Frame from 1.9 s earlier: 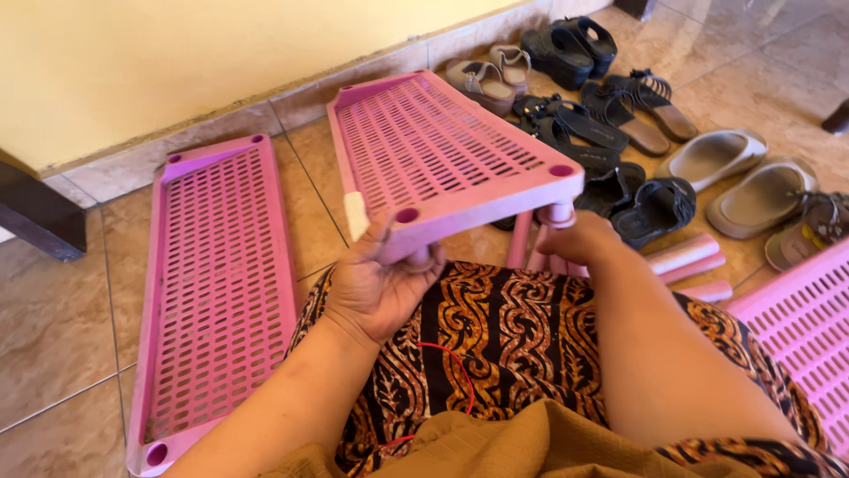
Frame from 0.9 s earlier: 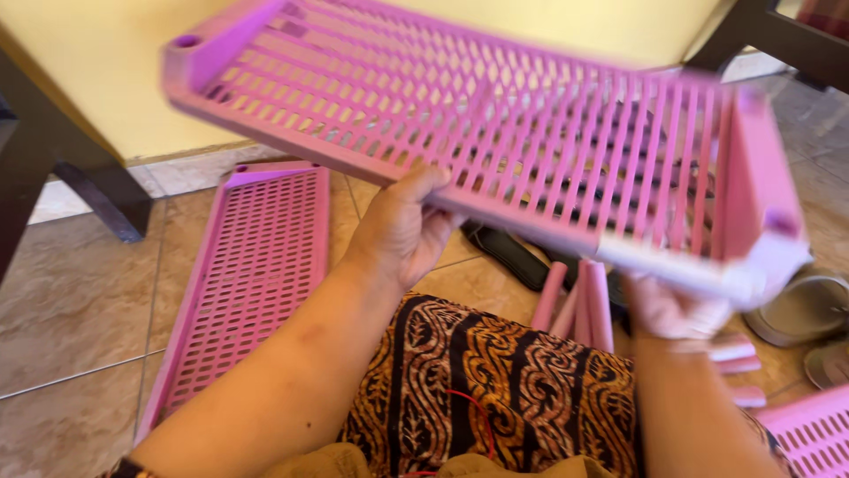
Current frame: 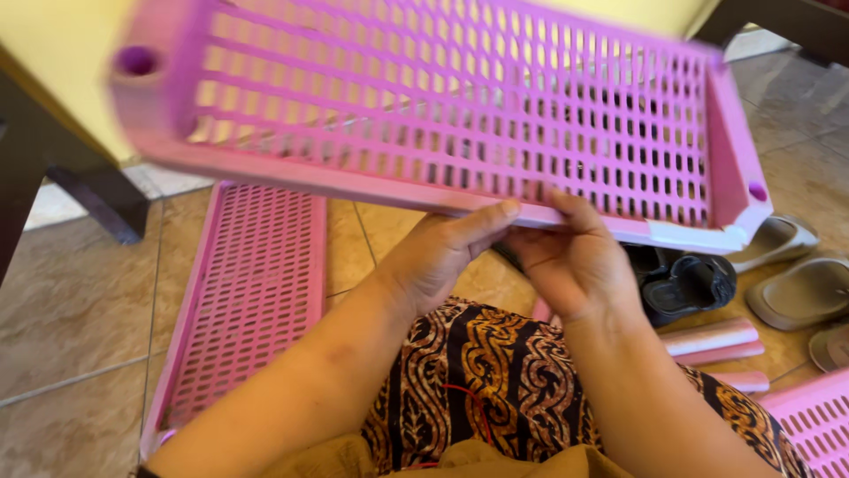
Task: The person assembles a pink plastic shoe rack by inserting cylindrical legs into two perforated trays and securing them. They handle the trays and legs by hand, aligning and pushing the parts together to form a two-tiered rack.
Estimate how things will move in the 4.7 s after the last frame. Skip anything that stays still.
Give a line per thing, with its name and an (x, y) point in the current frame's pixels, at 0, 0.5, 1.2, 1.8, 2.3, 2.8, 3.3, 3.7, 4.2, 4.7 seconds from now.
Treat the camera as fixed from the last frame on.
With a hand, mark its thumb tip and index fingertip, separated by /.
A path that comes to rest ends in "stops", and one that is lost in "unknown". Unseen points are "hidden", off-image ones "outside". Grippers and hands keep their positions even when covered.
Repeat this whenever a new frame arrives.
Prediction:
pink perforated tray with white tape: (451, 113) (493, 160) (517, 211) (514, 159) (381, 222) (332, 255) (320, 275) stops
pink perforated tray: (249, 299) (249, 299) (239, 283) (211, 250) (162, 206) (134, 238) (129, 269) (176, 288) (254, 207) (559, 151)
left hand: (492, 204)/(510, 197) (410, 230)/(418, 212) (334, 336)/(276, 301) (221, 316)/(211, 262) (151, 291)/(148, 253) (143, 275)/(160, 226) (206, 292)/(205, 243) (300, 332)/(247, 263) (342, 320)/(323, 238) (480, 253)/(425, 192)
right hand: (563, 192)/(549, 184) (498, 218)/(492, 198) (490, 242)/(493, 229) (435, 218)/(446, 206) (345, 253)/(345, 251) (324, 274)/(321, 271) (288, 265)/(289, 284) (268, 294)/(270, 294) (340, 250)/(329, 235) (553, 211)/(564, 185)

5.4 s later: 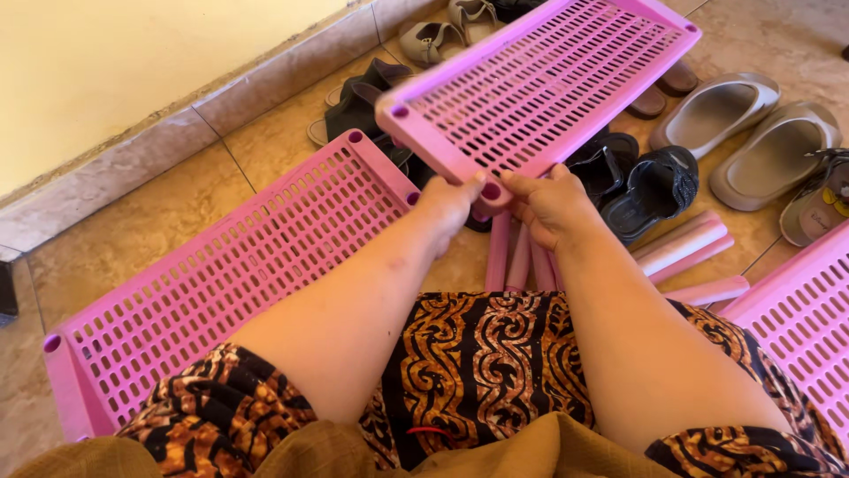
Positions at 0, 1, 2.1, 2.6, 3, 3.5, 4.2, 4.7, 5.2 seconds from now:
pink plastic tube leg: hidden (538, 235) (498, 237) (397, 237) (437, 184) (517, 196) (475, 196) (443, 191) (430, 203)
pink plastic tube leg: hidden hidden (485, 161) (263, 245) (173, 311) (157, 381) (302, 214) (270, 213) (291, 207)
pink plastic tube leg: hidden hidden (419, 162) (212, 255) (140, 346) (123, 433) (277, 242) (243, 228) (265, 219)
pale pink scuffed tube leg: hidden hidden (440, 138) (183, 290) (145, 404) outside (272, 273) (248, 254) (270, 246)
left hand: (485, 169)/(479, 174) (504, 288)/(489, 262) (473, 219)/(468, 203) (216, 280)/(296, 190) (61, 367)/(198, 231) (31, 465)/(161, 340) (294, 223)/(315, 194) (292, 227)/(298, 231) (306, 219)/(307, 221)
right hand: (507, 168)/(516, 153) (514, 260)/(561, 248) (465, 212)/(456, 196) (374, 92)/(345, 141) (488, 99)/(433, 114) (513, 106)/(427, 136) (503, 144)/(474, 161) (432, 174)/(450, 172) (417, 203)/(424, 206)

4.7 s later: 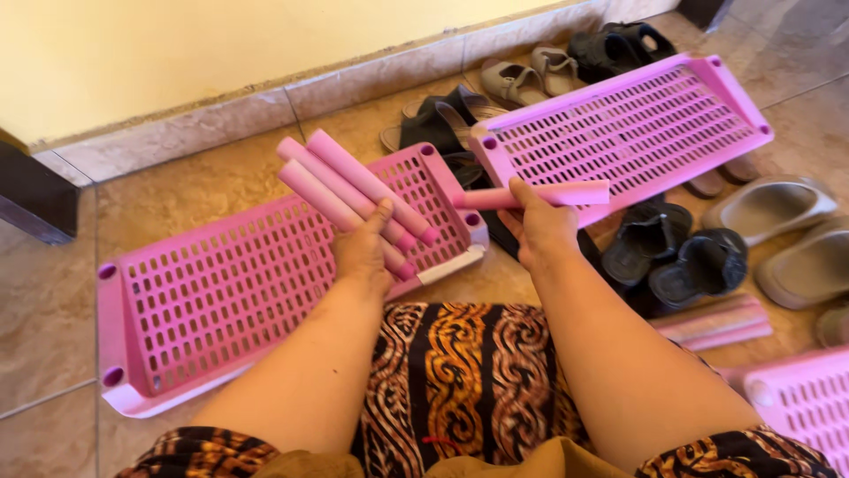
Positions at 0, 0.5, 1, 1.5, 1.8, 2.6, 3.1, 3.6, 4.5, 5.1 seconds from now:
pink perforated tray with white tape: (285, 272) (285, 272) (285, 272) (285, 272) (283, 280) (299, 291) (299, 281) stops
pink plastic tube leg: (533, 197) (524, 203) (492, 196) (486, 194) (479, 188) (504, 208) (499, 205) (499, 205) (496, 205) (495, 196)
pink plastic tube leg: (371, 186) (386, 186) (392, 185) (399, 188) (394, 182) (455, 203) (473, 213) (428, 285) (420, 254) (419, 254)
pink plastic tube leg: (346, 194) (362, 192) (367, 190) (375, 191) (371, 188) (371, 191) (369, 195) (395, 189) (445, 244) (450, 246)
pale pink scuffed tube leg: (345, 218) (360, 217) (364, 216) (371, 216) (368, 212) (367, 216) (366, 216) (387, 217) (431, 248) (436, 251)
left hand: (388, 202)/(389, 208) (398, 199)/(395, 202) (404, 199)/(397, 197) (409, 202)/(405, 202) (404, 197)/(396, 196) (403, 203)/(395, 210) (401, 204)/(399, 209) (421, 207)/(425, 202) (458, 265)/(445, 265) (461, 267)/(449, 271)
right hand: (518, 182)/(532, 185) (498, 205)/(504, 210) (475, 221)/(485, 211) (461, 227)/(478, 220) (453, 246)/(468, 224) (478, 263)/(493, 248) (433, 234)/(448, 224) (483, 278)/(487, 277) (462, 202)/(473, 208) (474, 212)/(494, 206)

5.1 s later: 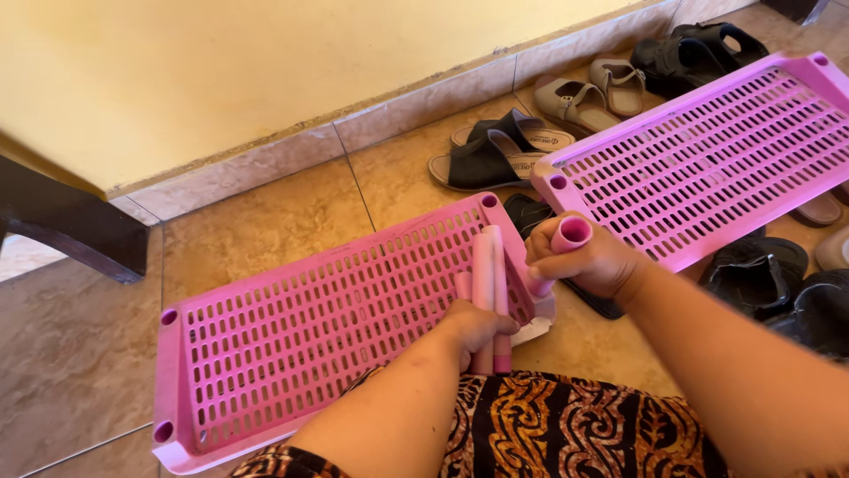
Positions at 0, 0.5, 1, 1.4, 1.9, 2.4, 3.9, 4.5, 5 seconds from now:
pink plastic tube leg: (557, 258) (560, 261) (549, 256) (554, 252) (556, 260) (577, 303) (574, 289) stops
pink plastic tube leg: (464, 305) (462, 306) (457, 304) (457, 306) (451, 314) hidden (539, 200) (509, 193) (505, 193)
pink plastic tube leg: (499, 297) (497, 301) (494, 299) (496, 301) (483, 297) (455, 291) (459, 277) (476, 294) (479, 300)
pale pink scuffed tube leg: (483, 303) (480, 304) (477, 305) (479, 306) (468, 304) (433, 306) (446, 299) (458, 305) (461, 307)
left hand: (513, 324)/(498, 324) (510, 326)/(498, 326) (512, 325)/(501, 328) (512, 326)/(495, 324) (503, 321)/(495, 324) (481, 312)/(487, 287) (485, 294)/(488, 292) (494, 308)/(497, 303) (495, 312)/(497, 308)
right hand: (531, 275)/(555, 267) (524, 242)/(540, 256) (562, 276)/(548, 262) (527, 228)/(546, 246) (530, 226)/(544, 244) (554, 277)/(564, 274) (571, 151)/(584, 151) (500, 158)/(515, 155) (494, 173)/(512, 154)

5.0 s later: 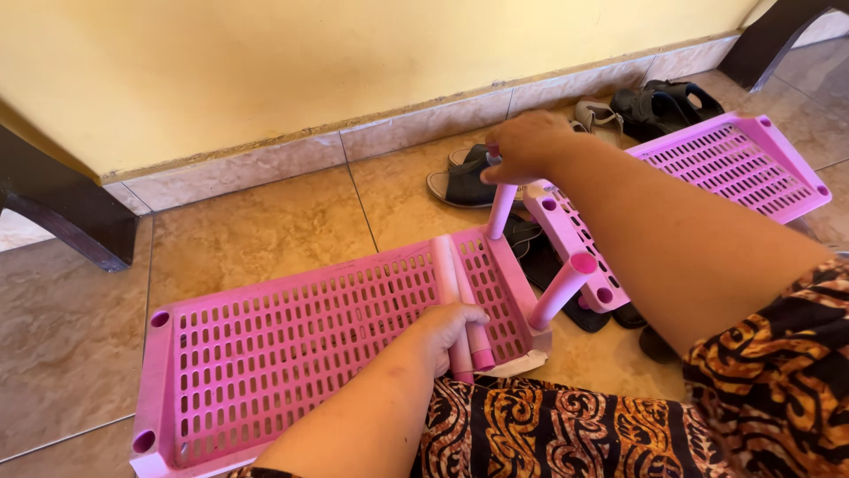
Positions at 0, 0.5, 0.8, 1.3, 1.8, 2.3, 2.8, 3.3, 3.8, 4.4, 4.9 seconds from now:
pink perforated tray with white tape: (334, 343) (334, 343) (334, 343) (334, 343) (322, 357) outside outside outside outside (187, 430) (233, 404)
pink plastic tube leg: (560, 292) (560, 292) (560, 292) (560, 292) (560, 292) (560, 292) (560, 292) (560, 292) (560, 292) (456, 205) (470, 180)
pink plastic tube leg: (503, 202) (500, 203) (501, 207) (510, 214) (519, 225) (519, 225) (519, 225) (519, 225) (519, 225) (366, 176) (372, 167)
pink plastic tube leg: (468, 303) (472, 307) (466, 308) (461, 290) (460, 290) (455, 269) (652, 313) (623, 295) (525, 233) (423, 284) (404, 293)
pale pink scuffed tube leg: (451, 309) (453, 310) (450, 312) (447, 308) (441, 306) (441, 304) (439, 326) (243, 327) (207, 413) (210, 424) (205, 432)
left hand: (484, 315)/(485, 313) (486, 318)/(486, 321) (482, 319)/(483, 321) (481, 312)/(480, 313) (486, 315)/(482, 314) (502, 301)/(520, 278) (497, 318)/(512, 291) (285, 334)/(275, 324) (225, 424)/(203, 423) (224, 426)/(217, 417) (222, 441)/(190, 452)
right hand: (491, 185)/(508, 170) (498, 161)/(505, 163) (491, 182)/(507, 171) (495, 184)/(519, 160) (528, 348)/(533, 331) (568, 295)/(546, 298) (584, 389)/(571, 363) (573, 312)/(588, 301) (484, 246)/(500, 239) (403, 322)/(404, 307) (386, 337)/(387, 313)

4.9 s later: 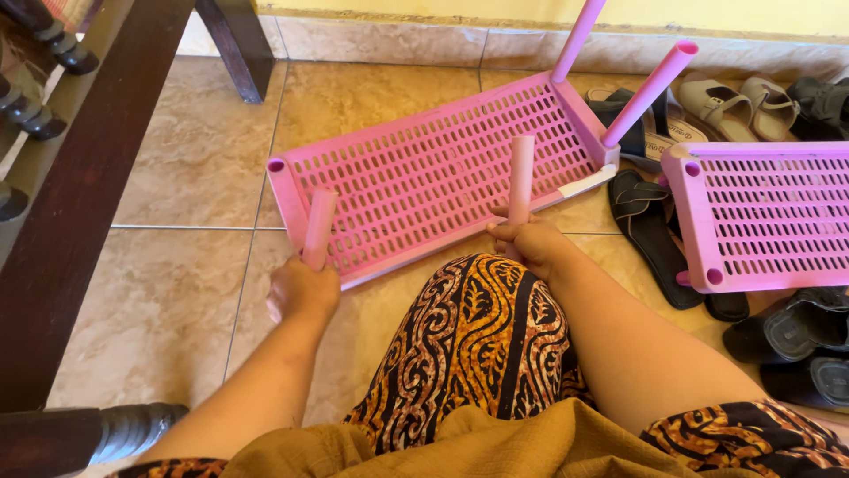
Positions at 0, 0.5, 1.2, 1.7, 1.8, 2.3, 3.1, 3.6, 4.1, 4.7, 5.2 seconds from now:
pink perforated tray with white tape: (438, 179) (470, 163) (647, 274) outside outside (784, 403) (665, 300) (639, 299) (619, 267) (691, 322) (698, 344)
pink plastic tube leg: (649, 94) (685, 59) (749, 99) outside outside outside outside outside (846, 112) outside outside
pink plastic tube leg: (577, 36) (597, 17) (631, 69) (751, 112) (753, 125) (734, 112) (724, 83) (702, 90) (716, 71) (715, 89) (751, 82)
pink plastic tube leg: (519, 197) (532, 188) (775, 228) outside outside (812, 255) (780, 282) (807, 301) (779, 303) outside outside
pale pink scuffed tube leg: (313, 250) (307, 249) (564, 353) (648, 313) (651, 336) (556, 340) (541, 348) (543, 357) (535, 357) (615, 338) (655, 207)
left hand: (326, 262)/(297, 262) (340, 229)/(343, 247) (598, 418)/(583, 398) (725, 359)/(721, 355) (740, 382)/(736, 375) (628, 337)/(645, 331) (603, 342)/(608, 330) (606, 345)/(612, 342) (594, 352)/(591, 320) (692, 381)/(668, 384) (665, 205)/(614, 181)
right hand: (490, 229)/(492, 211) (496, 209)/(495, 198) (692, 236)/(684, 226) outside outside (706, 313)/(688, 294) (695, 247)/(703, 301) (736, 316)/(706, 332) (687, 276)/(704, 336) outside (626, 317)/(650, 214)

